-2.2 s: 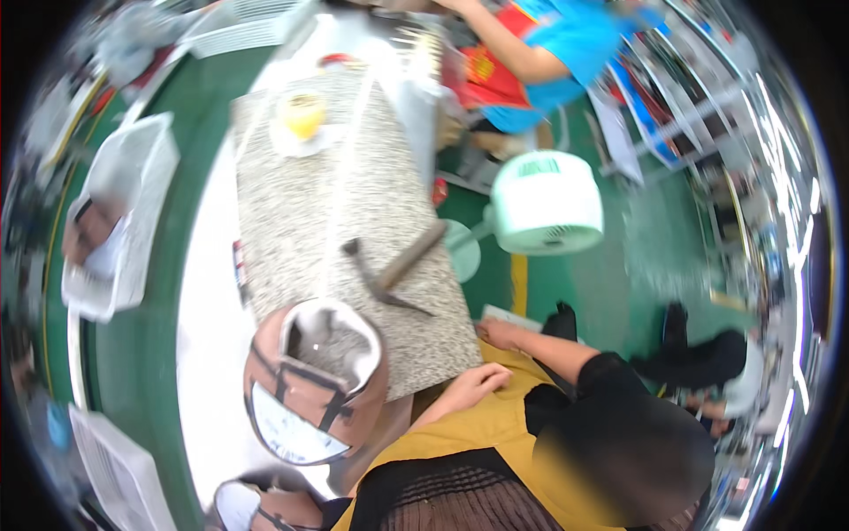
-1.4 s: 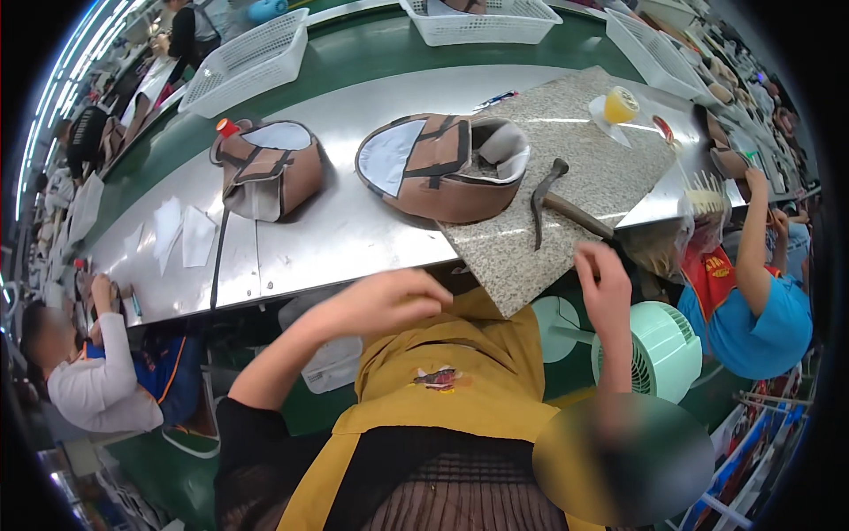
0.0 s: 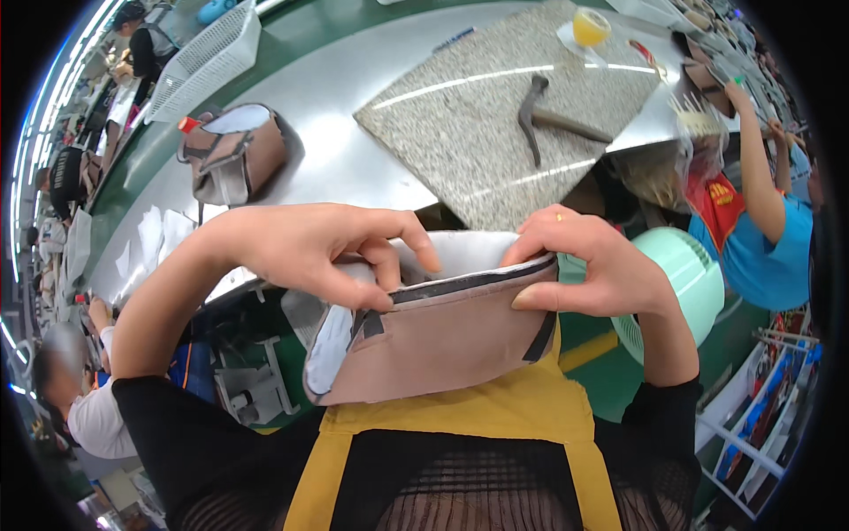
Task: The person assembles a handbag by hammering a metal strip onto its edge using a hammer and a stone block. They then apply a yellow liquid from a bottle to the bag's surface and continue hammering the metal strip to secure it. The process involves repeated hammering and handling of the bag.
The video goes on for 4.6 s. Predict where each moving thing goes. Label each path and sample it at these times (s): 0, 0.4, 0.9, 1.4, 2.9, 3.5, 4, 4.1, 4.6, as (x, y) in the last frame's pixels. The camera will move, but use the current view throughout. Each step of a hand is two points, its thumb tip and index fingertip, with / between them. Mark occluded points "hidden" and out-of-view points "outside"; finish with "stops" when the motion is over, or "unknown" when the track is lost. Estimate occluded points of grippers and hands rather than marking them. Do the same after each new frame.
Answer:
brown fabric bag with grey lining: (431, 325) (482, 290) (493, 259) (499, 247) (494, 234) (493, 236) (495, 236) (489, 242) (484, 242)
hammer with wooden handle: (550, 121) (550, 121) (550, 121) (550, 121) (567, 193) (550, 215) (563, 204) (541, 225) (540, 231)
left hand: (393, 306)/(417, 292) (481, 256)/(477, 257) (486, 236)/(485, 231) (499, 233)/(499, 229) (492, 238)/(507, 226) (482, 241)/(501, 229) (484, 240)/(496, 232) (487, 237)/(498, 231) (476, 240)/(491, 230)
right hand: (523, 302)/(517, 277) (533, 267)/(534, 254) (538, 238)/(542, 230) (541, 231)/(547, 226) (557, 241)/(547, 213) (552, 254)/(544, 222) (546, 249)/(542, 216) (541, 258)/(538, 226) (546, 256)/(533, 220)

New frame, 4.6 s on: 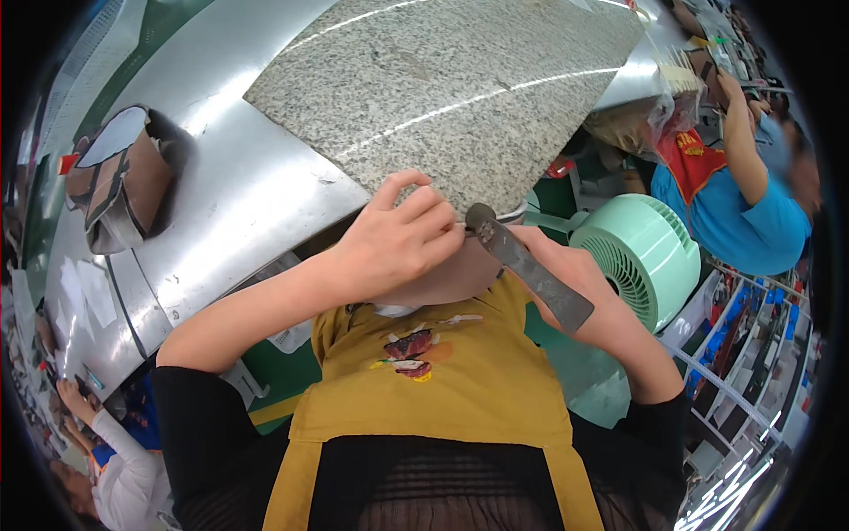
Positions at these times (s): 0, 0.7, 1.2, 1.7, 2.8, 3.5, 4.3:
brown fabric bag with grey lining: (451, 275) (445, 277) (439, 275) (444, 277) (438, 273) (428, 305) (417, 342)
hammer with wooden handle: (528, 267) (531, 261) (524, 265) (532, 261) (522, 235) (500, 128) (500, 128)
left hand: (431, 242)/(449, 230) (428, 246)/(443, 235) (424, 242)/(437, 234) (421, 246)/(432, 238) (420, 238)/(425, 235) (409, 285)/(421, 278) (423, 331)/(416, 317)
right hand: (524, 268)/(508, 225) (517, 268)/(501, 228) (506, 280)/(496, 232) (514, 278)/(496, 226) (504, 250)/(491, 215) outside (476, 306)/(476, 293)

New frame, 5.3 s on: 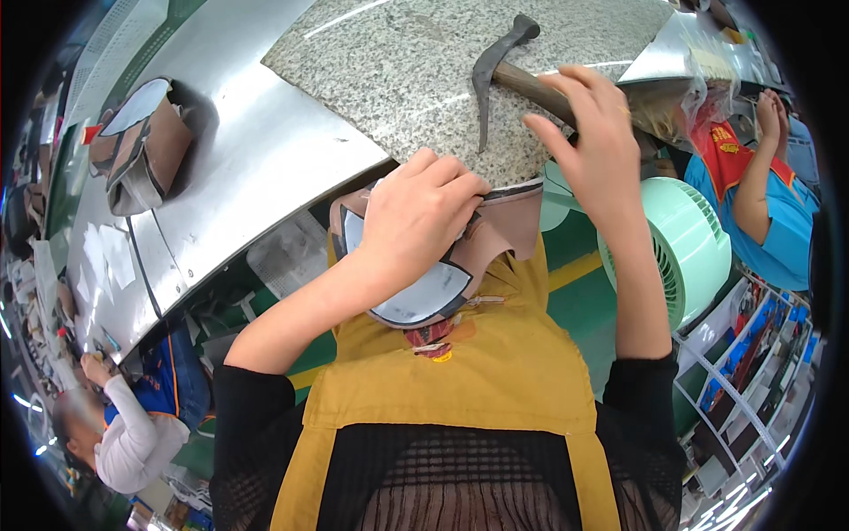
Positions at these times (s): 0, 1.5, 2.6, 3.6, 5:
hammer with wooden handle: (524, 85) (568, 243) (574, 218) (565, 226) (548, 232)
left hand: (469, 201)/(479, 191) (465, 217)/(490, 198) (449, 232)/(478, 205) (443, 230)/(472, 207) (450, 230)/(462, 215)
right hand: (530, 118)/(547, 88) (551, 258)/(544, 207) (552, 233)/(536, 195) (544, 241)/(527, 200) (541, 248)/(515, 208)

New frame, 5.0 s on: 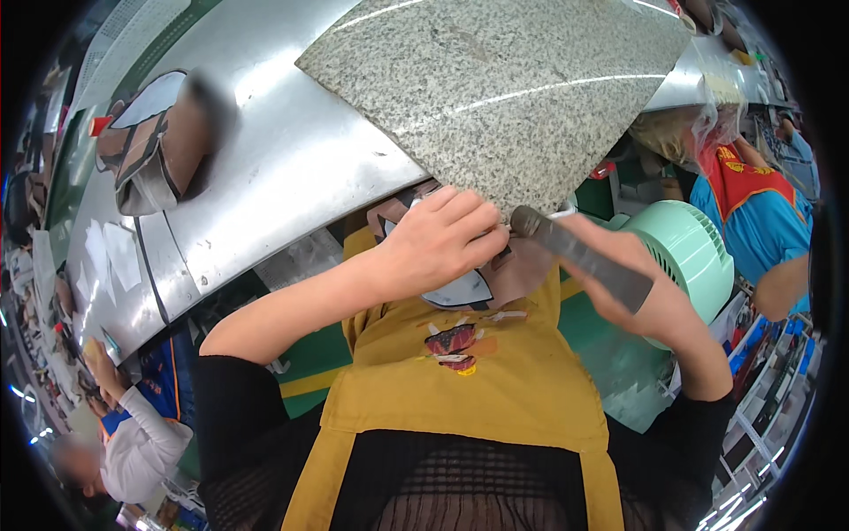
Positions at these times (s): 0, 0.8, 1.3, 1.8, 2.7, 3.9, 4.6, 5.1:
brown fabric bag with grey lining: (480, 272) (457, 240) (481, 242) (493, 242) (191, 133) outside stops
hammer with wooden handle: (581, 258) (562, 264) (604, 231) (516, 153) (542, 161) stops
yellow-handled scissors: hidden hidden hidden (691, 133) (588, 72) (548, 247) (466, 241) (462, 244)
left hand: (479, 249)/(494, 236) (502, 291)/(510, 256) (492, 281)/(508, 253) (491, 281)/(505, 239) (212, 207)/(157, 136) (505, 173)/(543, 143) (455, 214)/(479, 192) (460, 224)/(473, 208)
right hand: (571, 271)/(550, 233) (554, 274)/(543, 234) (575, 255)/(566, 216) (501, 173)/(515, 143) (623, 98)/(623, 81) (548, 250)/(544, 245) (464, 254)/(469, 253) (459, 265)/(463, 254)

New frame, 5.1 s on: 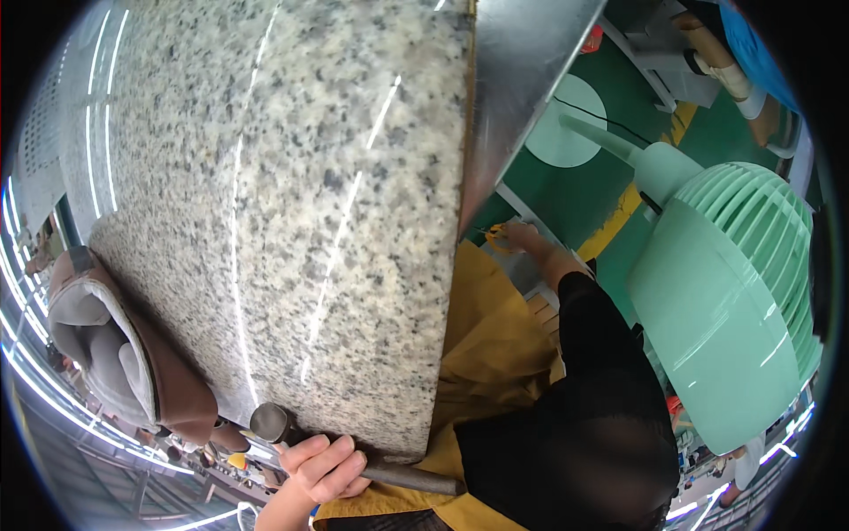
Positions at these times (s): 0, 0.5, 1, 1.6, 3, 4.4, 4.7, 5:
brown fabric bag with grey lining: (122, 352) (122, 352) (122, 352) (122, 352) (268, 498) (358, 494) (381, 460) (400, 444)
left hand: (364, 466)/(360, 461) (368, 477)/(359, 469) (369, 482)/(364, 471) (373, 470)/(368, 459) (239, 528)/(213, 515) (326, 498)/(345, 484) (345, 452)/(372, 440) (376, 422)/(392, 394)
right hand: (507, 251)/(507, 231) (517, 247)/(517, 241) (520, 246)/(518, 243) (516, 226)/(515, 222) outside (346, 508)/(348, 489) (394, 457)/(383, 430) (408, 449)/(395, 420)

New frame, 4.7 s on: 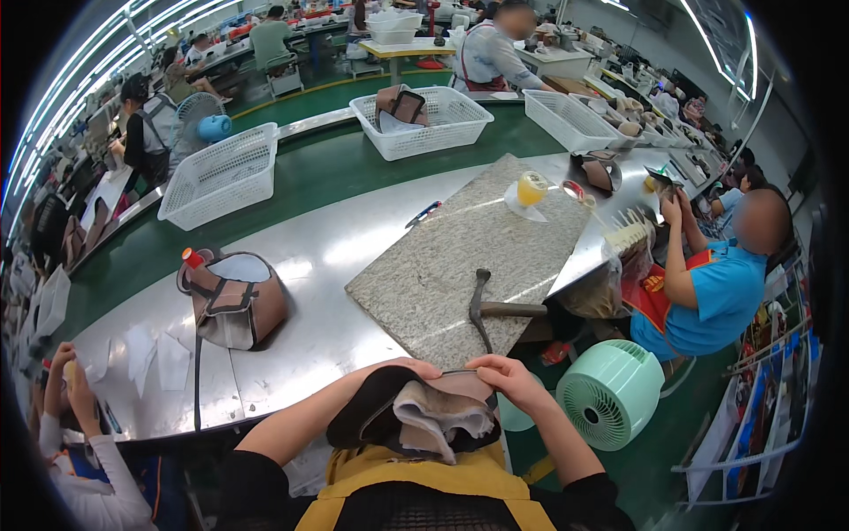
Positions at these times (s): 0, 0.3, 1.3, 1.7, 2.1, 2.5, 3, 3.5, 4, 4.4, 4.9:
brown fabric bag with grey lining: (422, 412) (442, 407) (445, 416) (449, 417) (453, 421) (456, 414) (458, 420) (451, 431) (401, 443) (415, 300) (414, 303)
left hand: (437, 369)/(445, 381) (450, 376)/(454, 379) (467, 390)/(464, 389) (468, 394)/(466, 394) (471, 395)/(470, 397) (465, 389)/(464, 390) (453, 393)/(455, 389) (454, 405)/(453, 404) (411, 447)/(415, 434) (379, 315)/(383, 296) (354, 293)/(337, 282)
right hand: (477, 372)/(466, 368) (483, 374)/(476, 366) (510, 398)/(511, 397) (604, 323)/(600, 286) (489, 395)/(489, 376) (482, 392)/(482, 380) (485, 387)/(484, 379) (486, 407)/(486, 402) (468, 449)/(468, 432) (447, 355)/(445, 341) (458, 366)/(452, 341)

